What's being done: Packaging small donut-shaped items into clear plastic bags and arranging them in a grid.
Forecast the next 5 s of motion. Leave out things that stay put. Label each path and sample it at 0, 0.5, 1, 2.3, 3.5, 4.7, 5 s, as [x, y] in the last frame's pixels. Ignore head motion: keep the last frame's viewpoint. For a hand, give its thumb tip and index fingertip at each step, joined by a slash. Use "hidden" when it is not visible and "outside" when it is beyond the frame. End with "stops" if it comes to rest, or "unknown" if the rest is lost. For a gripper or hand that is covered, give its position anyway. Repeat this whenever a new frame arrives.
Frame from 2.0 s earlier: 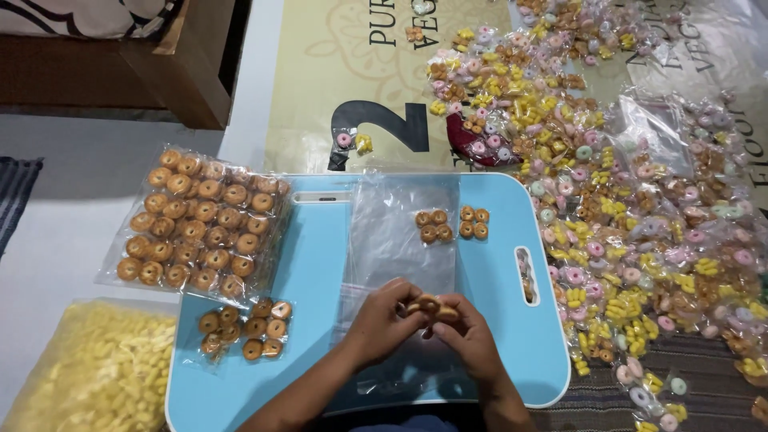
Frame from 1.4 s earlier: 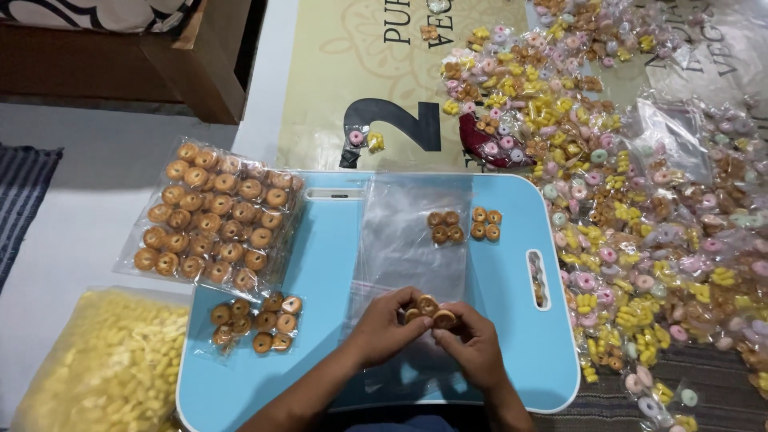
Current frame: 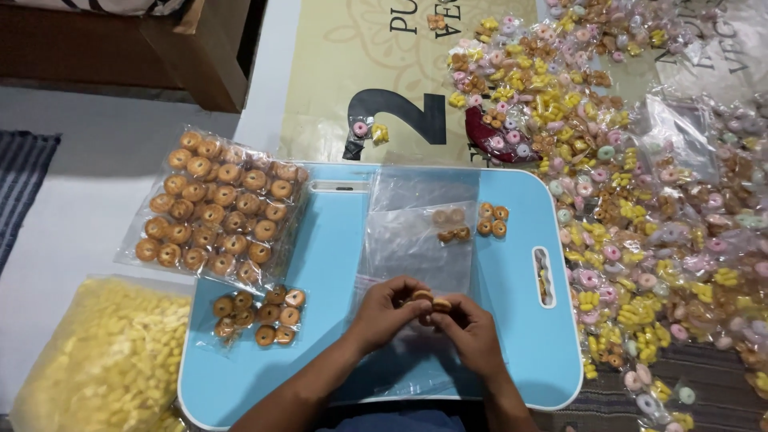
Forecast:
small packet of brown donuts: [431, 301] [476, 288] [453, 302] [453, 298] [447, 399] [432, 279] [438, 283]
clear plastic bag: [420, 286] [420, 286] [418, 291] [418, 288] [421, 286] [451, 294] [445, 300]
left hand: [429, 304]/[428, 294] [429, 358]/[423, 342] [415, 386]/[413, 354] [416, 358]/[423, 358] [414, 351]/[410, 352] [460, 384]/[483, 369] [438, 268]/[420, 223]
right hand: [435, 314]/[435, 300] [486, 295]/[487, 292] [462, 300]/[459, 301] [460, 295]/[456, 296] [455, 400]/[444, 390] [435, 308]/[427, 290] [436, 305]/[441, 288]

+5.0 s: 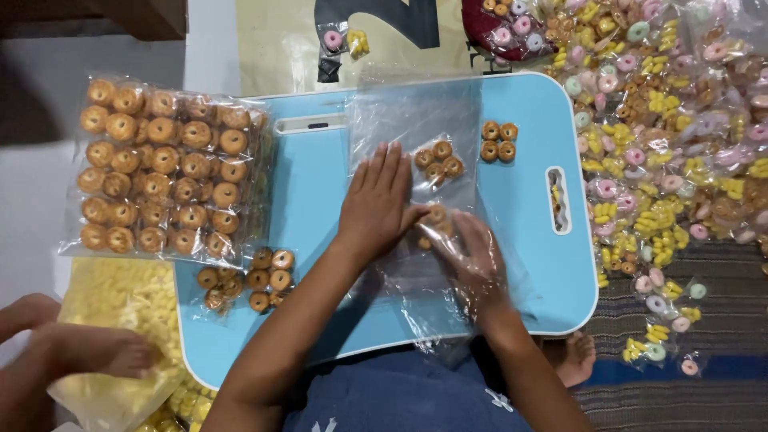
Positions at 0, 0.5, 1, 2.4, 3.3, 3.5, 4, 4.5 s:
small packet of brown donuts: [433, 226] [422, 215] [420, 189] hidden hidden hidden hidden hidden
clear plastic bag: [442, 246] [439, 232] [437, 221] stops
left hand: [431, 210]/[406, 159] [429, 223]/[405, 156] stops
right hand: [433, 250]/[436, 230] [441, 239]/[429, 214] [410, 215]/[421, 180] [409, 232]/[402, 180] [417, 242]/[404, 187] stops

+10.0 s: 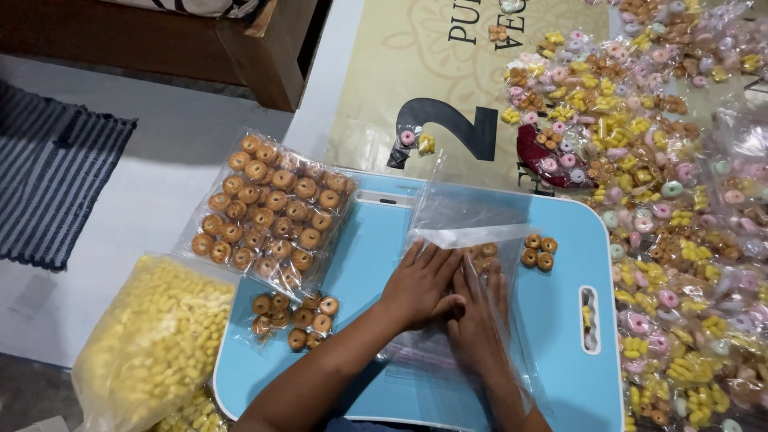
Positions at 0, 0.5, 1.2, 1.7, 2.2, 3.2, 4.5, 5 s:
small packet of brown donuts: [539, 251] [539, 251] [539, 251] [539, 251] [539, 251] [539, 251] [610, 354] [567, 349]
clear plastic bag: [469, 312] [469, 312] [469, 313] [470, 313] [470, 313] [473, 327] [472, 320] [467, 320]
left hand: [466, 300]/[461, 250] [467, 301]/[463, 247] [466, 300]/[460, 250] [469, 305]/[459, 255] [465, 300]/[463, 252] [466, 309]/[463, 254] outside/[503, 392] outside/[493, 398]
right hand: [451, 306]/[458, 258] [450, 308]/[457, 259] [449, 306]/[463, 258] [452, 313]/[464, 269] [451, 316]/[461, 273] [562, 378]/[545, 358] [647, 359]/[621, 343] [591, 347]/[587, 346]

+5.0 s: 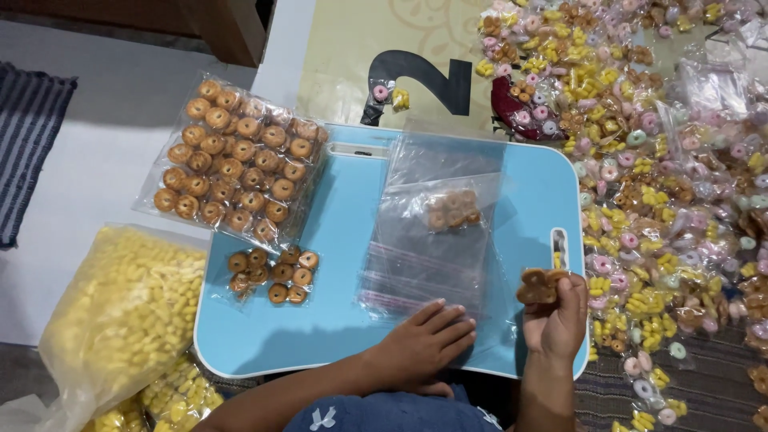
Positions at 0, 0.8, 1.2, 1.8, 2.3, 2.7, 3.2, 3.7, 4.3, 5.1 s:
small packet of brown donuts: [540, 286] [533, 280] [527, 349] [506, 369] [501, 350] [499, 320] [492, 334] [489, 302] [480, 343] [456, 289]
left hand: [451, 397]/[473, 335] [454, 353]/[450, 346] [449, 338]/[443, 345] [449, 317]/[459, 321] [454, 320]/[458, 319] [457, 325]/[475, 327] [452, 320]/[464, 314] [467, 344]/[472, 325] [444, 332]/[463, 312] [466, 335]/[482, 326]
right hand: [562, 282]/[558, 281] [551, 275]/[545, 271] [539, 346]/[540, 323] [523, 359]/[508, 355] [522, 350]/[512, 336] [516, 324]/[512, 302] [513, 339]/[502, 314] [505, 317]/[503, 288] [494, 334]/[477, 323] [472, 315]/[467, 288]

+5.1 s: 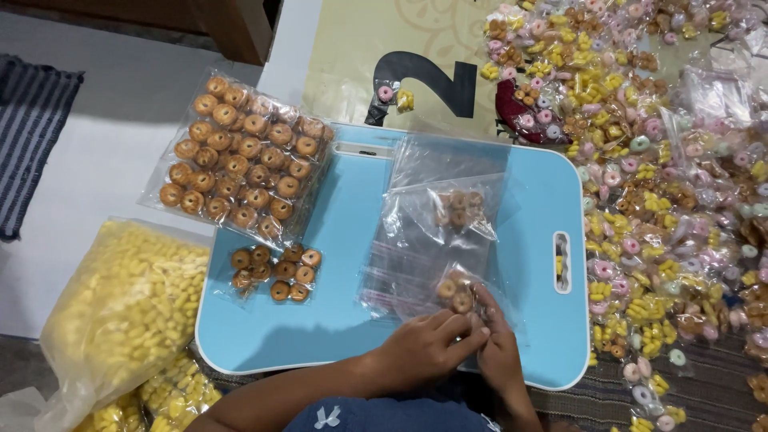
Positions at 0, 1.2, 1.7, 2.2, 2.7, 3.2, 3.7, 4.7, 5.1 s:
small packet of brown donuts: [449, 210] [449, 210] [452, 214] [453, 215] [453, 220] [468, 218] [459, 219] [463, 218] [464, 210]
small packet of brown donuts: [457, 292] [448, 240] [447, 246] [465, 233] [468, 235] [483, 242] [469, 239] [451, 223] [448, 222]
small packet of brown donuts: [469, 208] [469, 208] [476, 212] [471, 211] [471, 214] [489, 213] [478, 214] [478, 216] [479, 203]
clear plastic bag: [449, 262] [453, 263] [457, 266] [465, 267] [475, 272] [470, 278] [458, 276] stops
stack of clear plastic bags: [436, 228] [436, 228] [436, 228] [437, 228] [439, 265] stops
left hand: [468, 338]/[484, 330] [441, 245]/[427, 198] [434, 241]/[430, 214] [398, 222]/[406, 199] [413, 287]/[406, 247] [414, 296]/[392, 250] [419, 312]/[417, 268] [441, 261]/[433, 215] [441, 263]/[433, 216]
right hand: [473, 318]/[469, 291] [453, 260]/[445, 245] [436, 288]/[447, 246] [447, 285]/[472, 235] [449, 287]/[478, 237] [457, 297]/[496, 246] [447, 286]/[478, 244] [451, 265]/[451, 235] [475, 258]/[480, 229]

